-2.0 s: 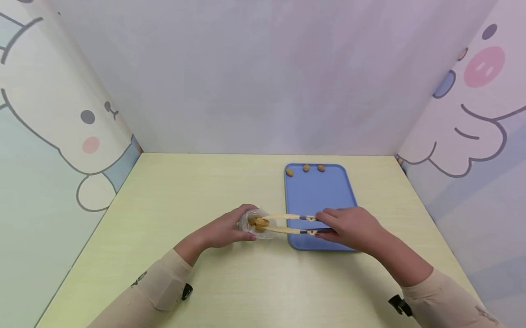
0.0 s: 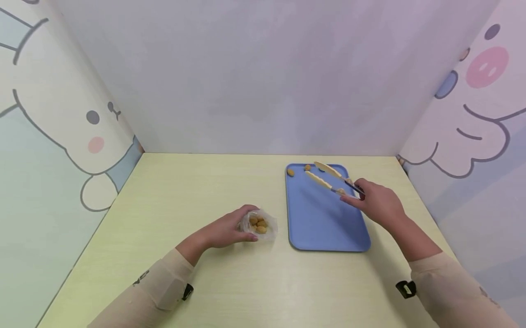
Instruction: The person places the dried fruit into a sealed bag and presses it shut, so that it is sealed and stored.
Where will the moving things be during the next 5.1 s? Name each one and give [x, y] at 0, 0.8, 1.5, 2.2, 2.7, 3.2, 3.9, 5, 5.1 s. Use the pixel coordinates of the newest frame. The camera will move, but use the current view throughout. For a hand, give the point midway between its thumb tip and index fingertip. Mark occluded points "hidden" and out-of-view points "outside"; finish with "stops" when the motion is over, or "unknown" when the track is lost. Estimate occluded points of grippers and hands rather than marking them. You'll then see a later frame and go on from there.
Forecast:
right hand: [353, 200] [362, 196] [358, 194] [356, 193] [356, 194] [356, 193] [360, 196] [363, 207] [363, 208]

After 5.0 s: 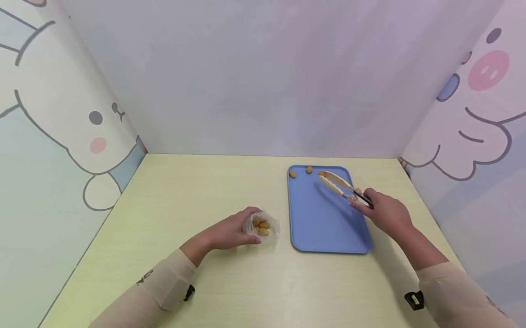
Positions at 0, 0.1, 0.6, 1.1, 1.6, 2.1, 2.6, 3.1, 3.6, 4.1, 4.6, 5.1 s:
cream-tipped kitchen tongs: [345, 189] [345, 189] [343, 195] [340, 198] [336, 201] [332, 207] [322, 212] [314, 224] [302, 229] [296, 228] [303, 220] [318, 200]
orange-brown dried fruit: [322, 174] [321, 174] [319, 178] [313, 182] [308, 185] [300, 190] [288, 196] [277, 214] [265, 222] [262, 224] hidden hidden
right hand: [364, 208] [364, 210] [364, 214] [361, 217] [357, 219] [352, 223] [343, 227] [332, 236] [320, 240] [312, 239] [321, 230] [334, 214]

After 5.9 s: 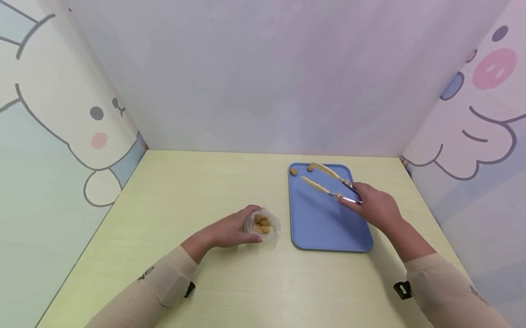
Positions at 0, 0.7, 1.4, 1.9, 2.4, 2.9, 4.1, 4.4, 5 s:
orange-brown dried fruit: [310, 168] [310, 168] [310, 168] [310, 167] [310, 167] [312, 169] [312, 171] [312, 173] [311, 178]
right hand: [351, 203] [351, 197] [344, 193] [343, 193] [344, 193] [347, 196] [353, 204] [354, 205] [356, 211]

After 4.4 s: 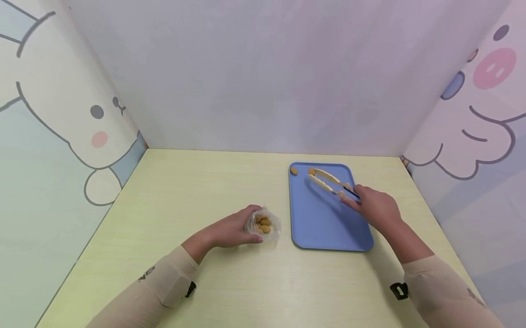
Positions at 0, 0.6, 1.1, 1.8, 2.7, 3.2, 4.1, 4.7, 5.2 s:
cream-tipped kitchen tongs: [336, 187] [337, 193] [337, 200] [331, 209] [312, 223] [300, 225] [304, 218] [325, 189] [324, 182]
orange-brown dried fruit: [312, 172] [310, 178] [309, 183] [299, 195] [274, 213] [263, 220] hidden hidden hidden
right hand: [354, 205] [356, 211] [358, 217] [352, 225] [330, 234] [319, 236] [322, 227] [338, 203] [340, 198]

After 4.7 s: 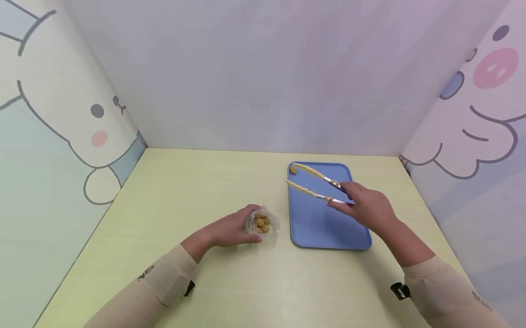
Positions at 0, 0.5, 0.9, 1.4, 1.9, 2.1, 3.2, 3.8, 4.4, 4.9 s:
cream-tipped kitchen tongs: [325, 189] [324, 181] [323, 180] [319, 180] [316, 180] [316, 180] [323, 183] [327, 189] [329, 196] [329, 204]
orange-brown dried fruit: [293, 170] [293, 170] [293, 170] [293, 170] [293, 169] [293, 169] [298, 170] [301, 175] [301, 182] [297, 188]
right hand: [338, 203] [339, 198] [337, 195] [334, 194] [331, 193] [331, 193] [340, 198] [345, 206] [349, 215] [348, 219]

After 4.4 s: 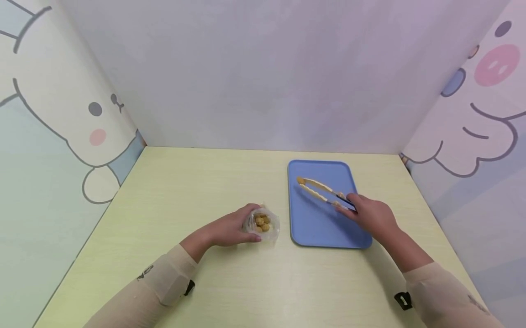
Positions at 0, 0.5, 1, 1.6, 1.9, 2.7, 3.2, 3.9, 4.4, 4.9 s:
cream-tipped kitchen tongs: [329, 195] [328, 202] [322, 210] [314, 217] [308, 221] [298, 223] [322, 203] [377, 183] [388, 195] [386, 204]
orange-brown dried fruit: [301, 180] [296, 187] [285, 199] [274, 211] [268, 218] [263, 221] hidden hidden hidden hidden
right hand: [349, 213] [348, 218] [341, 221] [331, 225] [325, 227] [313, 228] [338, 213] [387, 202] [402, 209] [398, 220]

